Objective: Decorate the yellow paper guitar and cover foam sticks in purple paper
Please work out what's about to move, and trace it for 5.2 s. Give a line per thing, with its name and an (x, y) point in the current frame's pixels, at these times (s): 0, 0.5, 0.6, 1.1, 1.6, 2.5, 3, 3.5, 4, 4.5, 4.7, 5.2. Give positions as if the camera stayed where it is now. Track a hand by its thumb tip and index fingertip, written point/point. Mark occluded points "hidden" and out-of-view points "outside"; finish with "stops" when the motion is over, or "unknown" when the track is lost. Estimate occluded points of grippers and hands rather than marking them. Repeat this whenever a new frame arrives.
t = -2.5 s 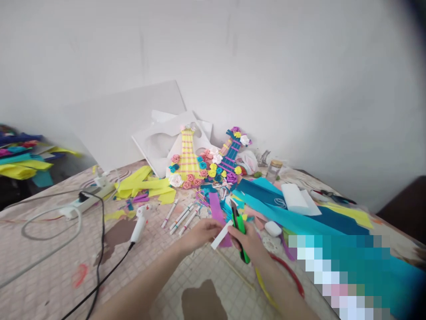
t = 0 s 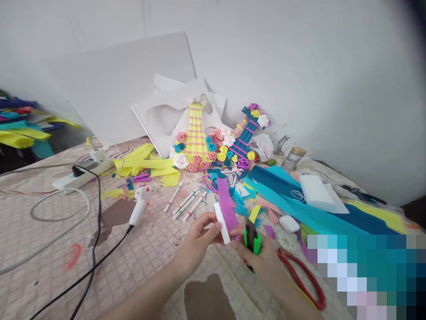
white foam stick: (222, 223) (217, 222) (217, 223) (230, 241) (216, 226) (209, 216) (214, 219) (216, 222) (216, 222) (213, 221) (208, 217) (214, 222)
green and black utility knife: (252, 240) (268, 230) (269, 228) (250, 239) (249, 243) (238, 249) (237, 250) (239, 252) (240, 252) (246, 244) (258, 246) (243, 250)
left hand: (222, 222)/(225, 222) (219, 221)/(222, 219) (218, 222)/(223, 220) (235, 235)/(236, 244) (219, 217)/(215, 234) (208, 218)/(212, 237) (212, 222)/(217, 244) (212, 221)/(216, 243) (215, 223)/(217, 247) (214, 221)/(214, 243) (210, 217)/(210, 239) (212, 223)/(218, 246)
right hand: (231, 243)/(232, 238) (252, 216)/(255, 227) (250, 216)/(255, 217) (236, 233)/(234, 227) (237, 249)/(236, 237) (230, 255)/(231, 245) (228, 259)/(236, 249) (225, 259)/(237, 248) (229, 260)/(237, 247) (236, 250)/(243, 239) (245, 254)/(249, 237) (233, 260)/(240, 245)

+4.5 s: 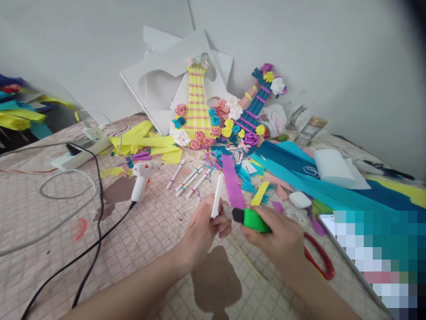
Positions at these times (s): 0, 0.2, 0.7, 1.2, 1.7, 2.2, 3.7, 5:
white foam stick: (217, 196) (211, 191) (218, 197) (219, 197) (221, 198) (221, 198) (218, 199) (224, 204)
green and black utility knife: (254, 220) (268, 221) (250, 226) (248, 227) (248, 228) (251, 227) (249, 231) (252, 231)
left hand: (217, 195)/(217, 218) (213, 192)/(213, 214) (215, 198)/(222, 222) (215, 199)/(221, 221) (217, 200)/(225, 222) (215, 200)/(224, 225) (213, 202)/(222, 223) (219, 208)/(225, 230)
right hand: (243, 225)/(250, 214) (254, 229)/(257, 213) (239, 235)/(247, 220) (237, 237)/(246, 224) (236, 237)/(247, 223) (239, 235)/(249, 223) (235, 240)/(249, 227) (237, 241)/(250, 225)

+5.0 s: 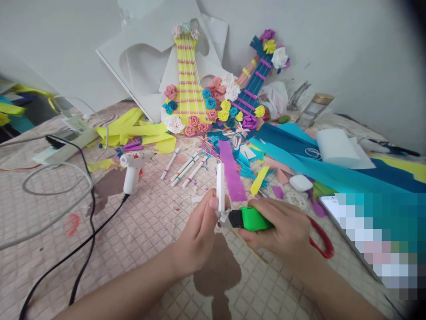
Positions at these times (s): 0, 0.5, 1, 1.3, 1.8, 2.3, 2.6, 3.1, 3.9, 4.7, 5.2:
white foam stick: (220, 192) (223, 196) (216, 188) (217, 190) (221, 192) (220, 194) (225, 195) (222, 197) (223, 200) (226, 197) (225, 200)
green and black utility knife: (251, 219) (255, 216) (250, 221) (249, 222) (249, 223) (251, 221) (251, 223) (257, 217) (265, 206) (253, 221) (256, 219)
left hand: (214, 197)/(222, 219) (212, 200)/(227, 221) (208, 194)/(219, 219) (208, 196)/(219, 218) (213, 201)/(223, 224) (211, 200)/(223, 223) (217, 204)/(226, 225) (210, 202)/(230, 221) (212, 204)/(225, 230) (221, 204)/(235, 218) (214, 207)/(236, 216)
right hand: (235, 229)/(249, 213) (242, 222)/(256, 212) (237, 233)/(251, 217) (236, 235)/(249, 218) (236, 232)/(249, 216) (237, 232)/(252, 217) (237, 234)/(252, 218) (243, 229)/(254, 212) (251, 213)/(259, 205) (239, 230)/(254, 218) (242, 232)/(256, 215)

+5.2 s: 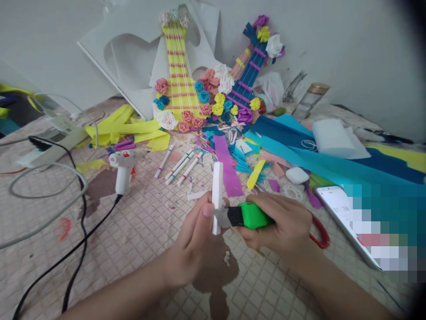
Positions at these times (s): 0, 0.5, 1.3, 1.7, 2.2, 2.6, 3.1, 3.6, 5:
white foam stick: (218, 197) (220, 199) (220, 198) (217, 199) (218, 200) (213, 190) (221, 193) (202, 189) (209, 200)
green and black utility knife: (250, 215) (254, 210) (249, 216) (253, 213) (251, 215) (256, 212) (253, 209) (252, 207) (240, 215)
left hand: (206, 204)/(229, 213) (206, 207)/(227, 221) (212, 207)/(230, 221) (205, 207)/(225, 223) (215, 202)/(216, 227) (209, 194)/(212, 216) (221, 192)/(220, 211) (202, 184)/(207, 204) (206, 195)/(213, 217)
right hand: (236, 229)/(250, 210) (239, 223)/(255, 211) (235, 227)/(252, 215) (239, 224)/(251, 212) (235, 229)/(251, 211) (249, 228)/(250, 214) (231, 211)/(241, 225) (229, 210)/(237, 211) (224, 222)/(242, 214)

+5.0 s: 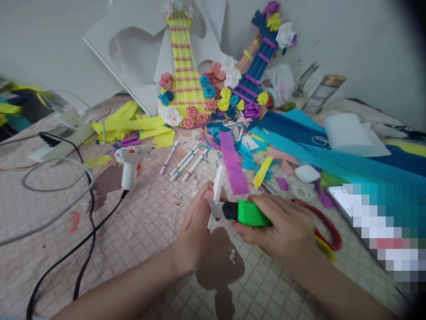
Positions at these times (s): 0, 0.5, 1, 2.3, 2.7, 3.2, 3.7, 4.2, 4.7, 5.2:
white foam stick: (216, 197) (214, 199) (215, 200) (210, 188) (212, 185) (218, 183) (229, 192) (227, 190) (209, 189) (216, 194)
green and black utility knife: (248, 213) (250, 212) (252, 214) (362, 185) (419, 193) (273, 165) (265, 193) (272, 180) (242, 207) (246, 207)
left hand: (213, 192)/(220, 215) (207, 191)/(220, 215) (208, 193)/(223, 220) (208, 182)/(214, 207) (210, 180)/(217, 209) (217, 178)/(214, 198) (232, 187)/(234, 190) (229, 184)/(227, 191) (205, 177)/(211, 195) (214, 180)/(214, 203)
right hand: (231, 220)/(249, 213) (234, 222)/(251, 214) (236, 224)/(252, 213) (361, 177)/(341, 196) (425, 171)/(374, 195) (271, 172)/(263, 182) (237, 199)/(235, 197) (252, 185)/(253, 180) (232, 214)/(242, 207) (234, 216)/(244, 206)

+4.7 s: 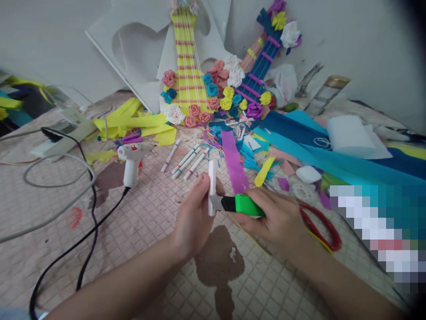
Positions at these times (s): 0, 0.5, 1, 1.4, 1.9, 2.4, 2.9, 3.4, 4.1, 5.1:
white foam stick: (212, 188) (219, 193) (216, 201) (212, 201) (216, 205) (213, 204) (215, 206) (217, 207) (218, 208) (214, 199)
green and black utility knife: (244, 205) (248, 206) (246, 211) (244, 212) (246, 210) (246, 211) (246, 209) (249, 207) (253, 203) (256, 194)
left hand: (208, 175)/(214, 193) (217, 178)/(217, 202) (212, 183)/(217, 210) (208, 182)/(212, 211) (219, 192)/(216, 215) (215, 195)/(217, 216) (226, 197)/(221, 218) (226, 216)/(228, 209) (215, 195)/(223, 214) (215, 187)/(216, 213)
right hand: (234, 212)/(244, 206) (236, 214)/(246, 205) (232, 222)/(247, 209) (232, 225)/(246, 212) (233, 221)/(247, 211) (235, 223)/(248, 212) (235, 219)/(250, 213) (235, 213)/(255, 215) (240, 211)/(254, 206) (243, 201)/(257, 200)

